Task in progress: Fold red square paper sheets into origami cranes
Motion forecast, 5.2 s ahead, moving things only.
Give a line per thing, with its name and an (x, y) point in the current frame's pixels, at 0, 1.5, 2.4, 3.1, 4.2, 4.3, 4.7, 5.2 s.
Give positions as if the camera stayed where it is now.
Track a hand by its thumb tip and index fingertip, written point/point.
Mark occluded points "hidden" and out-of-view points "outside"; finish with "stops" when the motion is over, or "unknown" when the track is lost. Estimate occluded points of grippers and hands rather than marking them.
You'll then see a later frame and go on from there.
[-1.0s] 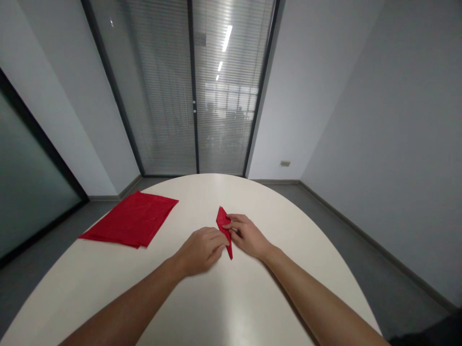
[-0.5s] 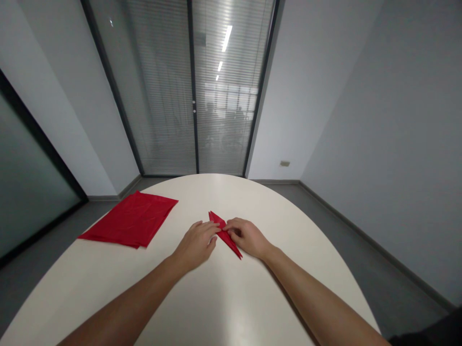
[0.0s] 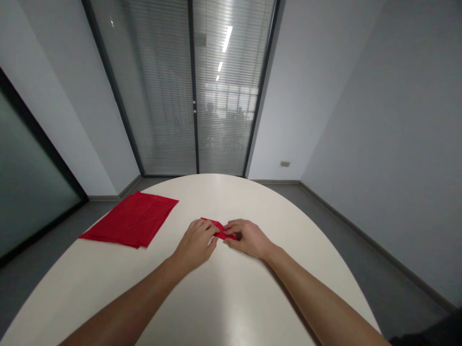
right hand: (226, 241)/(222, 237) (229, 234)/(221, 235) stops

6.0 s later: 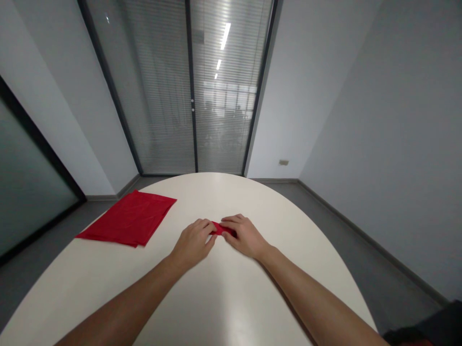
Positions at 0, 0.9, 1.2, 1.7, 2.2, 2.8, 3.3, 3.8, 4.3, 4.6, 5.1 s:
partly folded red paper crane: (219, 229) (222, 235) (223, 235) (223, 238) (224, 241) (218, 235) stops
left hand: (215, 234)/(217, 233) (217, 246)/(227, 238) (217, 245)/(227, 239) (216, 250)/(228, 242) (218, 249)/(227, 242) (210, 237)/(223, 230) (213, 230)/(219, 228) (212, 231)/(217, 219) (211, 233)/(217, 215) (211, 231)/(218, 218) (212, 234)/(218, 234)
right hand: (224, 233)/(218, 226) (227, 231)/(224, 217) (226, 232)/(222, 218) (229, 228)/(228, 215) (233, 224)/(230, 211) (229, 240)/(219, 229) (226, 231)/(222, 232) stops

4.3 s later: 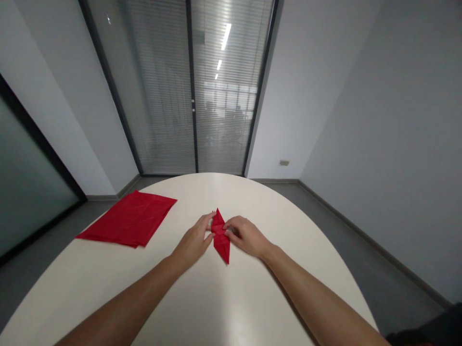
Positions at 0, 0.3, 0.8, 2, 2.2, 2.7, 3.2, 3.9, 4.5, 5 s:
partly folded red paper crane: (220, 236) (220, 237) (221, 236) (221, 237) (221, 237) (224, 232) (224, 226) (222, 229) (221, 237) (221, 239)
left hand: (212, 233)/(217, 215) (212, 231)/(219, 219) (213, 235)/(219, 235) (213, 233)/(218, 233) (213, 232)/(219, 230) (213, 231)/(221, 227) (217, 231)/(222, 225) (217, 227)/(218, 223) (216, 229)/(219, 226) (217, 231)/(218, 227)

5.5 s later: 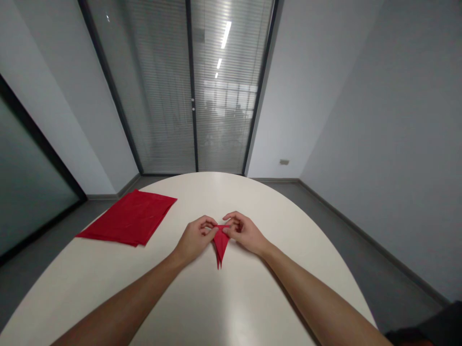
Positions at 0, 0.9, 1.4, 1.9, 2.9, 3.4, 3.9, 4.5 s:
left hand: (219, 228)/(217, 227) (217, 229)/(217, 229) (214, 231)/(218, 231) (213, 238)/(226, 236) (215, 241)/(226, 236) (216, 238)/(223, 237) (216, 234)/(220, 233) (214, 233)/(219, 225)
right hand: (223, 231)/(223, 222) (223, 227)/(221, 226) (225, 230)/(220, 229) (226, 229)/(222, 231) (231, 232)/(223, 229) (235, 240)/(227, 236) (229, 232)/(226, 233) (229, 233)/(222, 221)

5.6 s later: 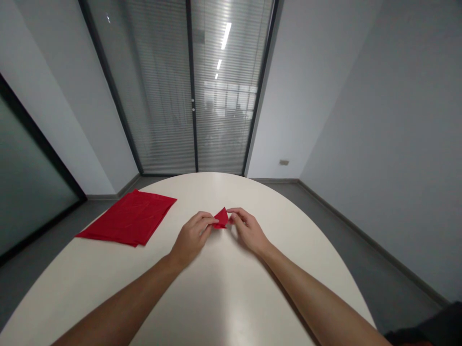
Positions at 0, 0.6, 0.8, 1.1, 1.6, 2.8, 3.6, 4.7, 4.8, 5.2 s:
partly folded red paper crane: (221, 220) (225, 232) (225, 232) (224, 231) (222, 232) (219, 231) (220, 232) (220, 230) (220, 230) (220, 222)
left hand: (210, 225)/(219, 223) (214, 239)/(227, 239) (214, 238)/(227, 239) (213, 239)/(227, 238) (211, 233)/(219, 231) (218, 237)/(216, 237) (219, 238)/(222, 234) (213, 230)/(216, 218) (213, 230)/(215, 215) (211, 224)/(213, 211)
right hand: (231, 214)/(226, 212) (227, 230)/(226, 211) (228, 228)/(227, 212) (227, 227)/(225, 221) (227, 232)/(224, 232) (227, 242)/(219, 240) (226, 236)/(222, 231) (223, 239)/(221, 227) (222, 238)/(221, 227) (225, 227)/(236, 197)

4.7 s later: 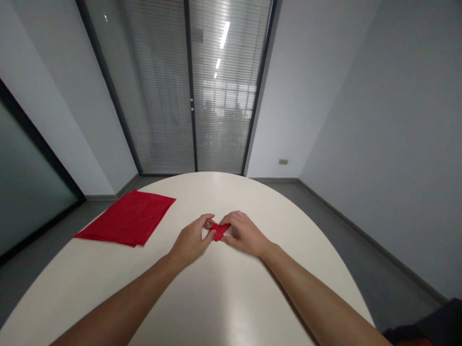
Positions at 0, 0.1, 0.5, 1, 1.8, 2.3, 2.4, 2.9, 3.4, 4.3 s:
partly folded red paper crane: (219, 230) (219, 230) (219, 222) (222, 225) (221, 223) (220, 221) stops
right hand: (222, 238)/(221, 227) (222, 238)/(220, 226) (224, 227)/(236, 196) (222, 230)/(221, 229) (226, 222)/(222, 223) (226, 222)/(223, 221) (226, 221)/(223, 220) (225, 224)/(223, 222) (224, 223)/(223, 222) (225, 228)/(225, 215)

